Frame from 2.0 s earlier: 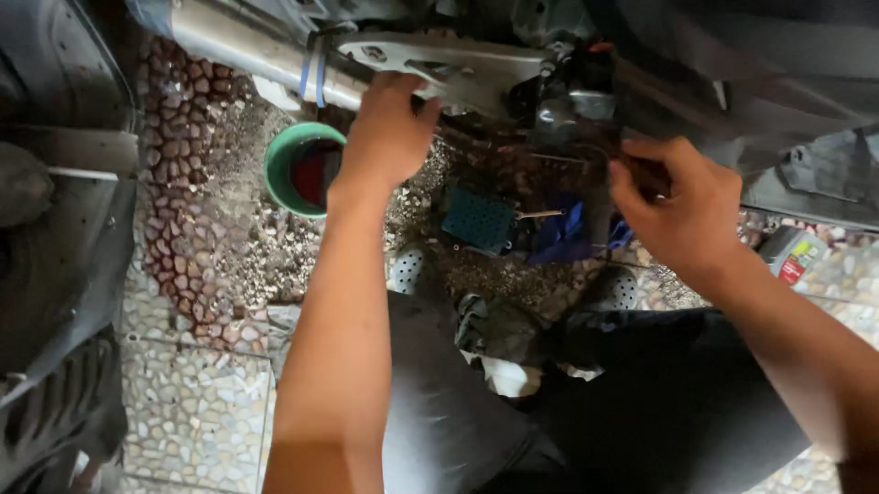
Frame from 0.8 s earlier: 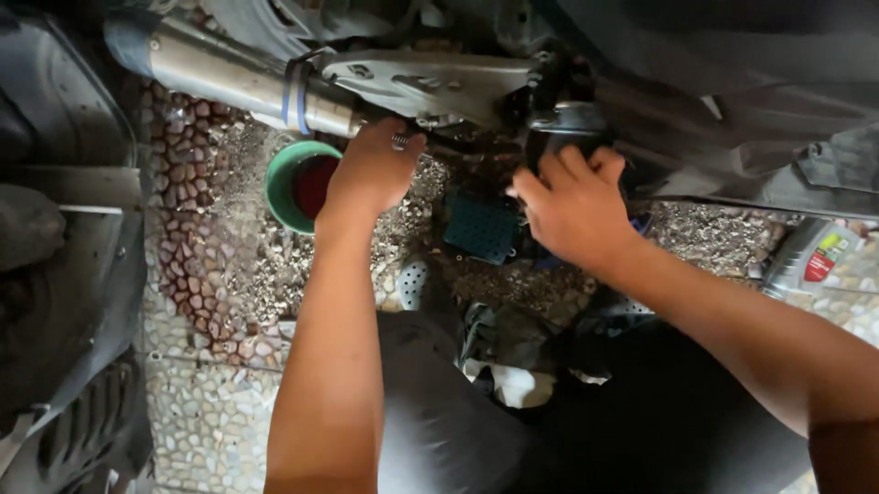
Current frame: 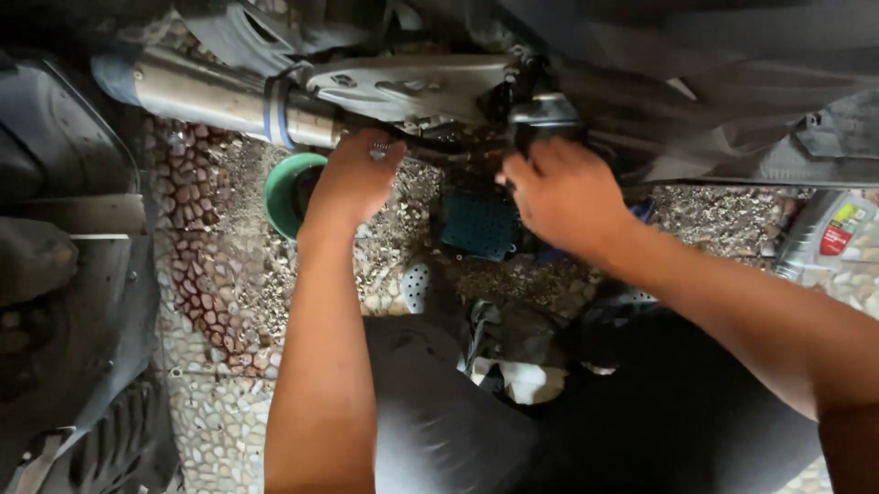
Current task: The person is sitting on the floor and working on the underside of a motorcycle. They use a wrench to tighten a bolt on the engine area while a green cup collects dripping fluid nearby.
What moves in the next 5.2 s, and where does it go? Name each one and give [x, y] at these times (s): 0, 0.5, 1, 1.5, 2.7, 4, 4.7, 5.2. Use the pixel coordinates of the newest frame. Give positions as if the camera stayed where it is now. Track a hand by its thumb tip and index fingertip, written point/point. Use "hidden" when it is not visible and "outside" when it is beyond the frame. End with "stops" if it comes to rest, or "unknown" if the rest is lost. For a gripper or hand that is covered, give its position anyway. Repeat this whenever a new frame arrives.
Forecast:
black-handled cleaning brush: [522, 141] [530, 138] [528, 142] [535, 138] [534, 149] [497, 164] [500, 140] [491, 132]
left hand: [401, 144]/[388, 137] [402, 148]/[390, 145] [397, 155]/[385, 148] [393, 155]/[380, 147] [397, 154]/[380, 143] [412, 165]/[389, 144] [414, 169]/[390, 148] [417, 177]/[398, 156]
right hand: [516, 184]/[515, 173] [518, 183]/[528, 168] [522, 180]/[533, 171] [534, 172]/[542, 158] [534, 206]/[522, 176] [491, 231]/[489, 210] [497, 197]/[498, 183] [494, 202]/[487, 178]

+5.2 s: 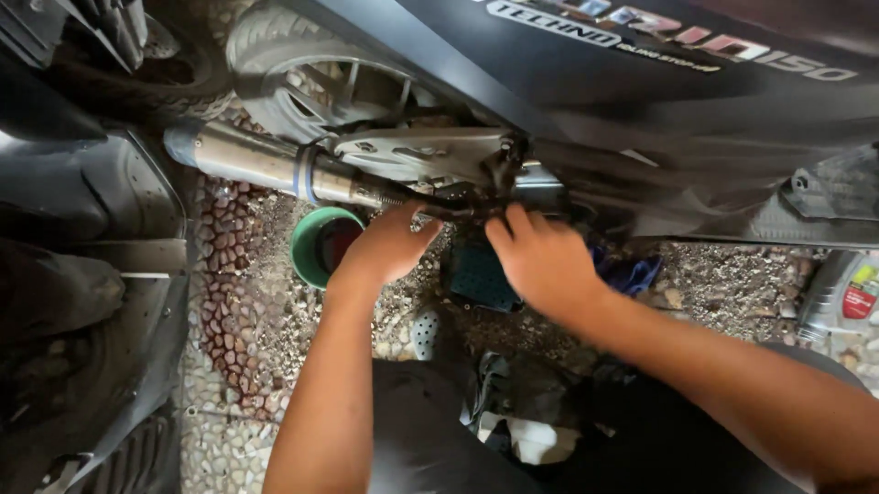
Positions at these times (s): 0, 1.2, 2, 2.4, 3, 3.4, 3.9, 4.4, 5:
black-handled cleaning brush: [504, 185] [541, 169] [539, 197] [508, 195] [526, 191] [516, 191] [530, 206] [557, 190] [551, 180]
left hand: [438, 223]/[424, 205] [447, 219]/[430, 198] [446, 217]/[427, 196] [446, 219]/[429, 202] [451, 224]/[440, 207] [450, 223]/[441, 205] [451, 221]/[437, 202] [456, 216]/[439, 193] [457, 214]/[438, 191]
right hand: [506, 247]/[500, 225] [542, 207]/[529, 185] [550, 237]/[534, 209] [523, 250]/[495, 226] [529, 242]/[506, 209] [509, 251]/[508, 231] [522, 245]/[532, 216] [547, 225]/[562, 205] [540, 219]/[548, 194]

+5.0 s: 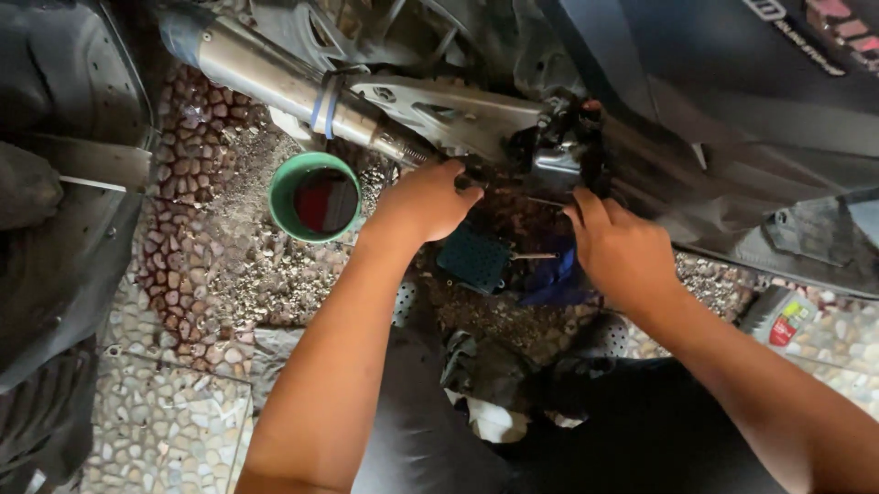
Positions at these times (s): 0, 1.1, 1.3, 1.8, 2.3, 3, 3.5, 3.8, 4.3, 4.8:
black-handled cleaning brush: [588, 178] [549, 180] [541, 180] [530, 195] [512, 203] [529, 201] [540, 200] [546, 199] [547, 215] [546, 200]
left hand: [479, 193]/[456, 164] [484, 187]/[462, 158] [485, 186]/[464, 158] [487, 180]/[464, 156] [489, 178]/[468, 155] [491, 183]/[469, 153] [490, 186]/[470, 155] stops
right hand: [567, 215]/[580, 192] [569, 193]/[581, 176] [559, 207]/[567, 184] [528, 227]/[534, 206] [513, 230]/[524, 226] [545, 235]/[548, 232] [538, 230]/[540, 221] [539, 236]/[541, 217] [530, 251]/[538, 222] [529, 241]/[534, 221]

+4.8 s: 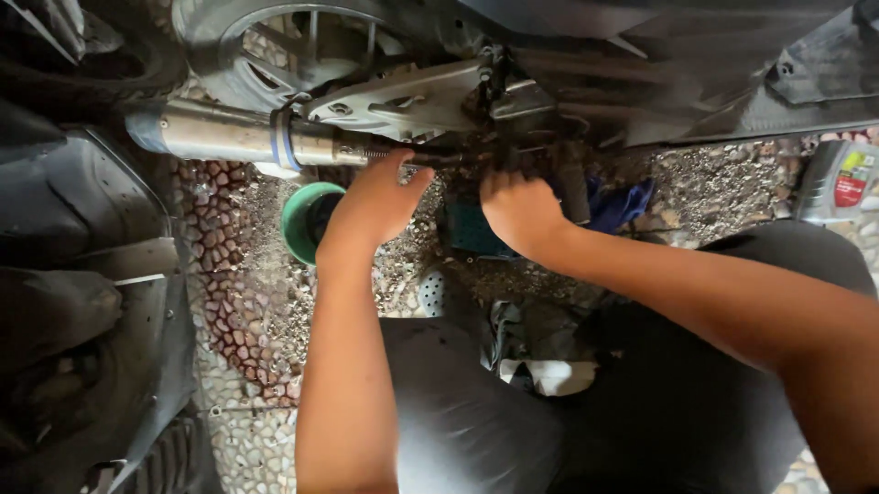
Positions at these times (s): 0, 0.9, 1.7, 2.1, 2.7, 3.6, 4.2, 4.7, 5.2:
black-handled cleaning brush: [500, 156] hidden [490, 132] [488, 127] [493, 118] [495, 77] [491, 73] [480, 92] [458, 129]
right hand: [498, 201]/[496, 180] [519, 150]/[523, 144] [502, 133]/[519, 123] [503, 127]/[515, 120] [516, 122]/[516, 111] [500, 127]/[494, 101] [500, 132]/[492, 101] [505, 140]/[488, 113] [469, 164]/[468, 140]

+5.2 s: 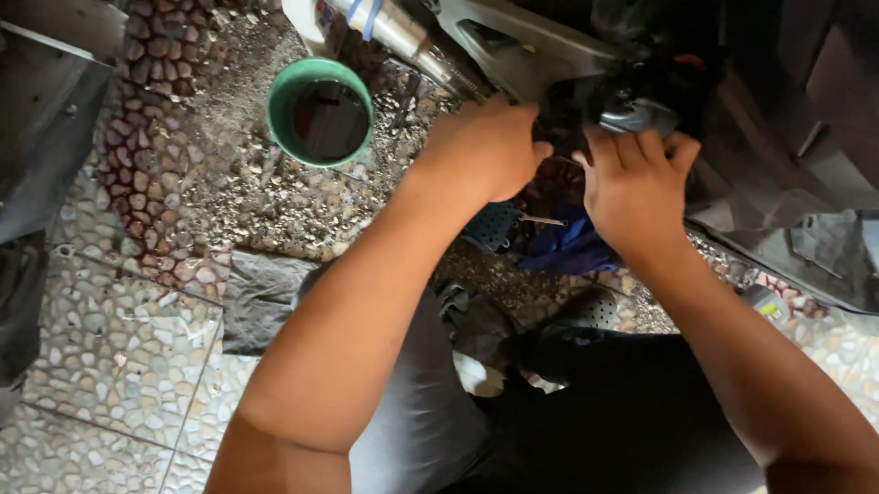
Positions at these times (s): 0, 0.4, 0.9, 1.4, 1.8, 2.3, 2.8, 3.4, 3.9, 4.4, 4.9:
black-handled cleaning brush: [593, 113] [594, 124] [593, 150] [750, 172] [745, 189] [612, 166] [590, 149] [581, 155] [590, 152] [618, 141] [618, 136]
left hand: [546, 149]/[526, 120] [548, 147]/[527, 110] [547, 147]/[526, 114] [542, 150]/[522, 113] [538, 159]/[523, 121] [537, 165]/[523, 128] [539, 166]/[529, 129] stops
right hand: [578, 155]/[596, 131] [595, 159]/[600, 132] [602, 174]/[617, 156] [782, 165]/[770, 162] [815, 181]/[798, 176] [591, 215]/[593, 185] [552, 209]/[565, 186] [558, 189]/[573, 179] [564, 185]/[574, 167] [577, 173]/[593, 158] [570, 164]/[590, 158]

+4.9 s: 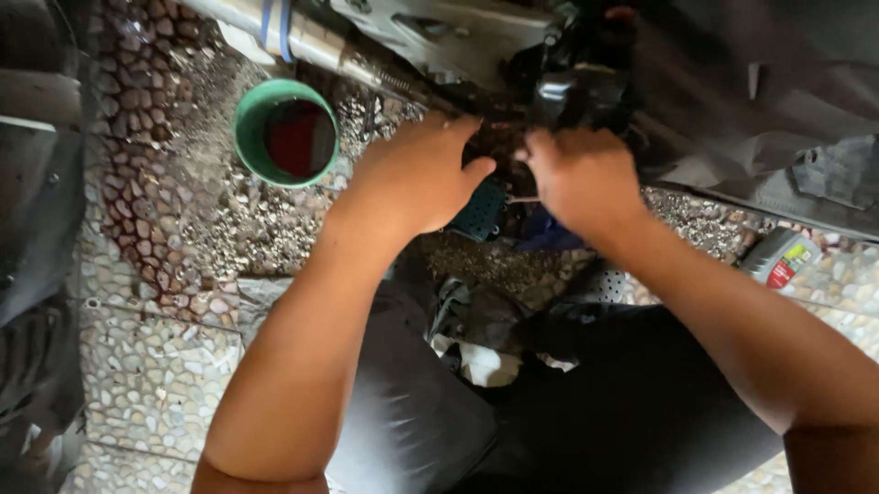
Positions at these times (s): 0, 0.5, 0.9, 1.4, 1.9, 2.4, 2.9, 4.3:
black-handled cleaning brush: [571, 113] [599, 117] [605, 128] [613, 119] [622, 124] [641, 119] [638, 89] [597, 158]
left hand: [487, 165]/[469, 125] [483, 165]/[469, 119] [482, 166]/[466, 123] [487, 165]/[468, 124] [487, 163]/[468, 124] [485, 167]/[471, 125] [487, 165]/[469, 120] [565, 168]/[569, 132]
right hand: [526, 150]/[546, 141] [566, 153]/[590, 136] [571, 168]/[581, 155] [578, 161]/[586, 150] [581, 177]/[587, 165] [578, 158]/[606, 135] [589, 134]/[616, 121] [586, 180]/[618, 146]

